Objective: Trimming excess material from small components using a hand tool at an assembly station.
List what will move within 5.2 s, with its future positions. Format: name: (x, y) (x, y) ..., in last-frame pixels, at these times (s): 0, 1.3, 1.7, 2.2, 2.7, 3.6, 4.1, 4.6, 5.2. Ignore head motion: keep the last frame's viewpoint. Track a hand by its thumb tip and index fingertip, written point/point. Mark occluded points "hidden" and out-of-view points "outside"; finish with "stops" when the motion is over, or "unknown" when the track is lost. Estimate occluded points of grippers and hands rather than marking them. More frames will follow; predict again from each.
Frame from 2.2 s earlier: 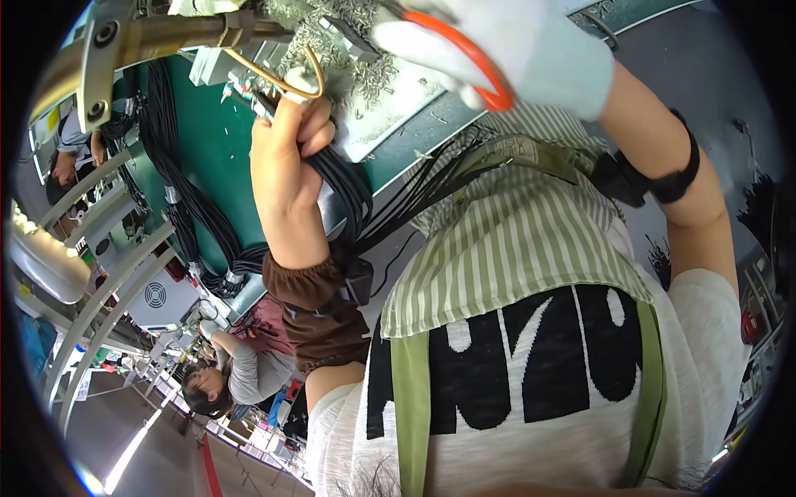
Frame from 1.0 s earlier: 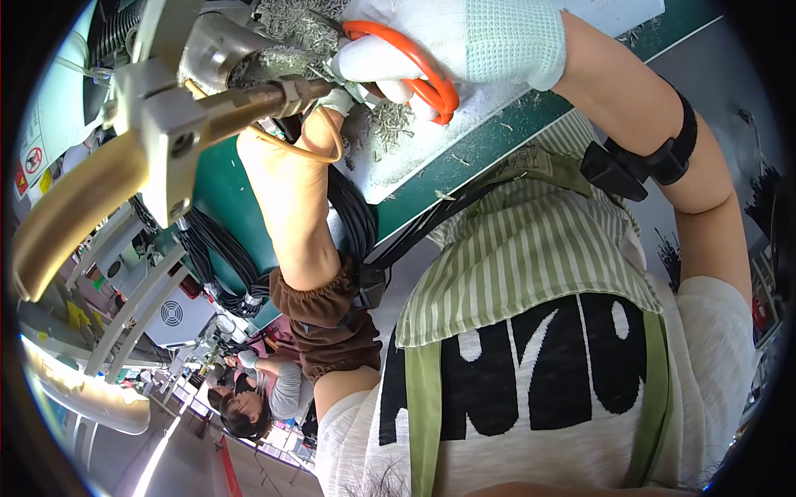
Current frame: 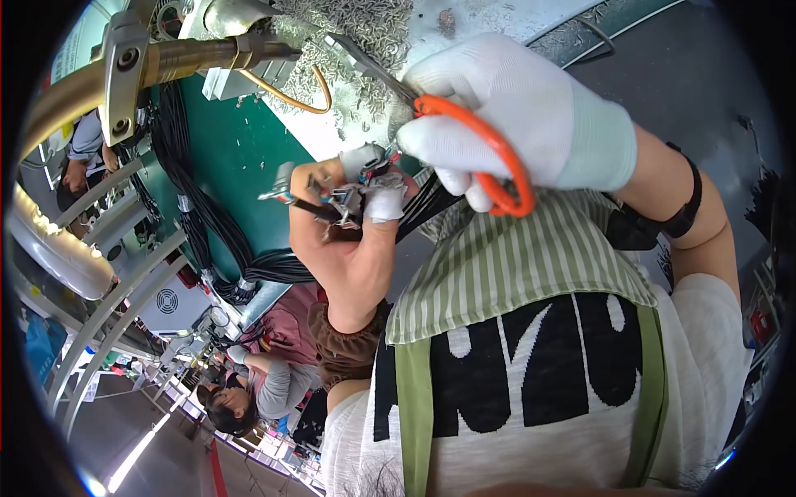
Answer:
orange-handled scissors: (454, 114) (484, 176) (477, 167) (491, 149) (407, 22) (441, 19) (517, 65) (480, 91) (475, 138)
bundle of black cables with metal connectors: (417, 205) (408, 211) (417, 210) (400, 217) (351, 184) (365, 198) (382, 245) (426, 189) (409, 202)
left hand: (382, 181)/(355, 162) (386, 146)/(369, 132) (402, 145)/(387, 129) (381, 130)/(370, 126) (318, 64)/(318, 80) (355, 72)/(335, 76) (334, 172)/(349, 153) (401, 171)/(357, 140) (392, 143)/(367, 127)
right hand: (410, 153)/(429, 142) (459, 175)/(469, 156) (458, 161)/(466, 139) (455, 145)/(470, 127) (363, 39)/(390, 42) (374, 38)/(430, 69) (366, 84)/(397, 70) (438, 130)/(462, 132) (457, 112)/(435, 80)

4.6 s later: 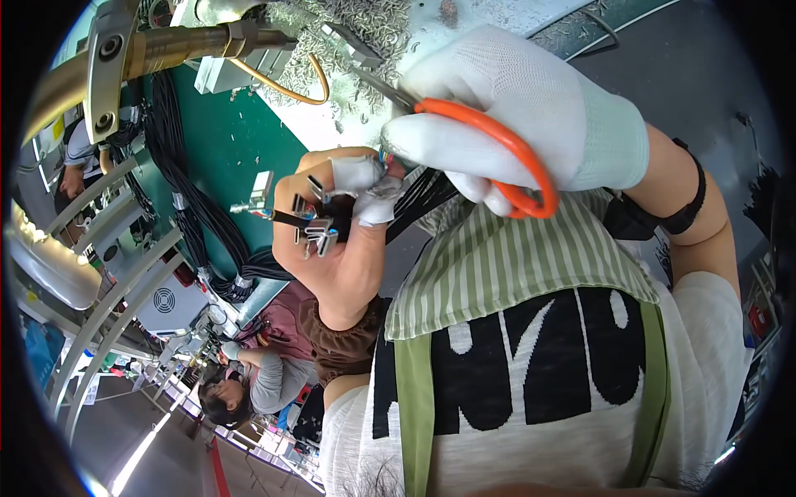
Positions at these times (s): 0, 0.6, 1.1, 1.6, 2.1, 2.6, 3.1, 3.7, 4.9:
orange-handled scissors: (463, 117) (455, 163) (471, 178) (445, 159) (440, 150) (439, 142) (449, 59) (414, 22) (491, 49)
bundle of black cables with metal connectors: (410, 205) (396, 214) (392, 218) (401, 214) (389, 204) (387, 203) (346, 197) (332, 182) (342, 205)
left hand: (388, 187)/(348, 159) (380, 158)/(357, 143) (369, 144)/(345, 136) (381, 142)/(358, 136) (365, 127)/(352, 117) (366, 122)/(348, 118) (303, 105)/(302, 109) (306, 61)/(305, 71) (277, 129)/(298, 117)
right hand: (421, 156)/(444, 153) (440, 137)/(419, 111) (458, 174)/(455, 144) (432, 142)/(442, 124) (412, 145)/(417, 133) (407, 143)/(429, 133) (419, 73)/(425, 66) (329, 33)/(369, 52) (378, 60)/(408, 49)

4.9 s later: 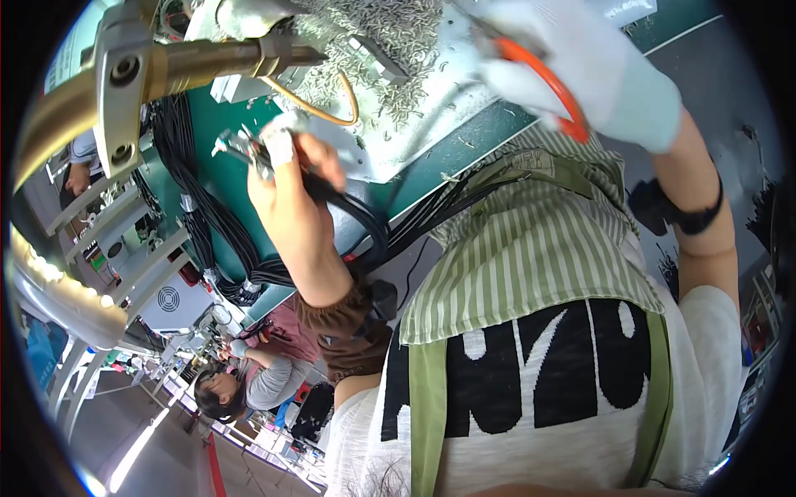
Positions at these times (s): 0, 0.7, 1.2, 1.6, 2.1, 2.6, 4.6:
orange-handled scissors: (522, 57) (438, 153) (468, 170) (450, 186) (469, 186) (467, 170) (533, 74)
bundle of black cables with metal connectors: (358, 214) (429, 220) (350, 245) (407, 222) (406, 219) (410, 216) (383, 250)
left hand: (291, 132)/(313, 119) (400, 207)/(403, 181) (399, 214)/(376, 194) (378, 169)/(351, 148) (391, 164)/(364, 149) (395, 144)/(372, 131) (302, 183)/(328, 164)
right hand: (404, 63)/(434, 52) (408, 164)/(406, 134) (431, 207)/(423, 185) (461, 146)/(463, 129) (451, 184)/(457, 172) (444, 164)/(444, 145) (493, 28)/(489, 66)

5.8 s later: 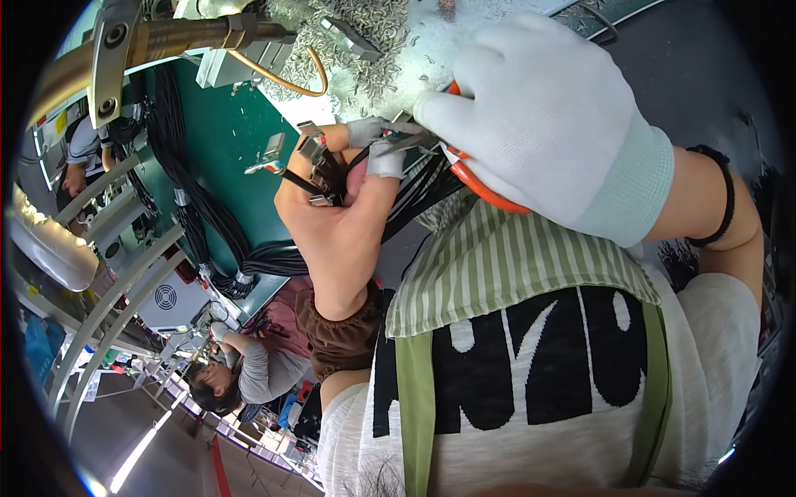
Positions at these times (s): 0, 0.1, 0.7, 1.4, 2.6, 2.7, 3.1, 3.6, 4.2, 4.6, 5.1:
orange-handled scissors: (458, 162) (467, 172) (463, 155) (487, 35) (433, 6) (427, 6) (514, 61) (445, 112) (491, 125) (453, 142) (474, 171)
bundle of black cables with metal connectors: (408, 201) (415, 197) (409, 198) (359, 199) (355, 192) (351, 191) (371, 227) (417, 211) (404, 229) (399, 204) (399, 202)
left hand: (389, 154)/(366, 129) (395, 152)/(374, 125) (382, 135)/(367, 120) (323, 96)/(324, 97) (337, 64)/(328, 66) (333, 63)/(332, 69) (296, 156)/(319, 152) (399, 182)/(378, 150) (403, 205)/(396, 185) (383, 155)/(363, 136) (381, 141)/(364, 124)
right hand: (456, 123)/(438, 101) (483, 123)/(472, 110) (457, 143)/(454, 120) (452, 60)/(468, 51) (367, 33)/(420, 57) (365, 35)/(423, 59) (482, 65)/(475, 67) (399, 140)/(399, 127) (449, 190)/(470, 205) (457, 128)/(459, 100) (472, 166)/(475, 147)

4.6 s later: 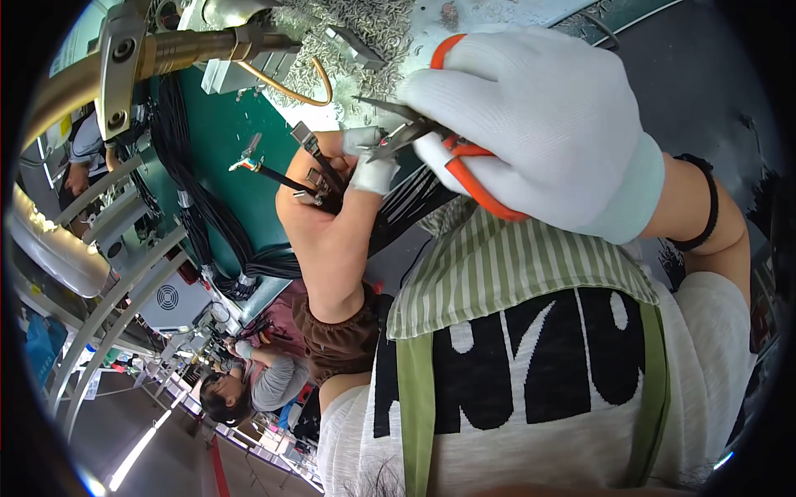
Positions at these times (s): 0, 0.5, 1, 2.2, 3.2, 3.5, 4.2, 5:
orange-handled scissors: (450, 147) (472, 175) (455, 152) (495, 55) (410, 2) (410, 9) (445, 93) (476, 109)
bundle of black cables with metal connectors: (398, 209) (399, 207) (411, 201) (369, 199) (339, 182) (338, 189) (411, 213) (428, 194)
left hand: (382, 161)/(363, 142) (380, 147)/(364, 130) (396, 132)/(383, 119) (327, 111)/(325, 116) (335, 68)/(326, 72) (328, 73)/(317, 71) (390, 169)/(407, 163) (400, 179)/(392, 155)
right hand: (454, 132)/(455, 105) (470, 169)/(472, 151) (445, 142)/(457, 121) (459, 87)/(478, 74) (342, 8)/(397, 35) (351, 35)/(401, 59) (394, 88)/(423, 62) (413, 143)/(443, 154)

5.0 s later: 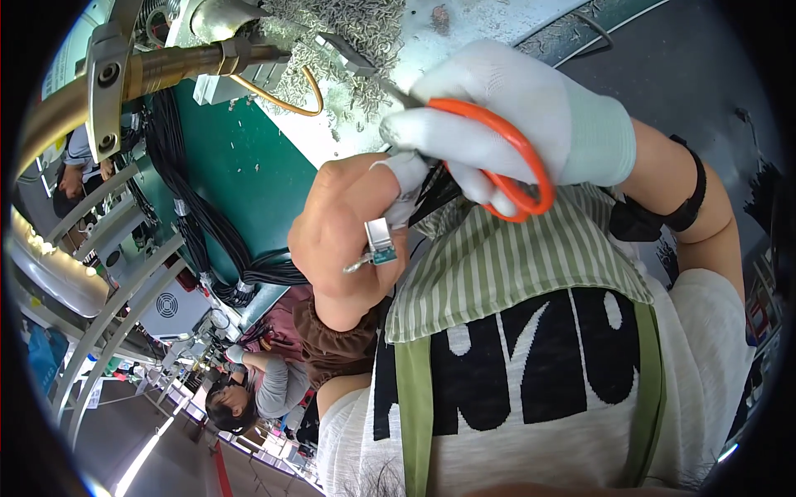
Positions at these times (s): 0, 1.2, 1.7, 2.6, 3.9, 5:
orange-handled scissors: (473, 114) (459, 151) (444, 144) (399, 17) (435, 26) (478, 100)
bundle of black cables with metal connectors: (425, 199) (403, 195) (417, 191) (344, 183) (344, 192) (367, 219)
left hand: (397, 184)/(391, 162) (373, 141)/(351, 123) (382, 131)/(357, 115) (309, 60)/(319, 66) (284, 110)/(295, 102) (393, 181)/(364, 138)
right hand: (410, 150)/(440, 159) (438, 147)/(445, 126) (426, 113)/(438, 102) (365, 33)/(394, 24) (350, 44)/(383, 47) (410, 107)/(452, 158)

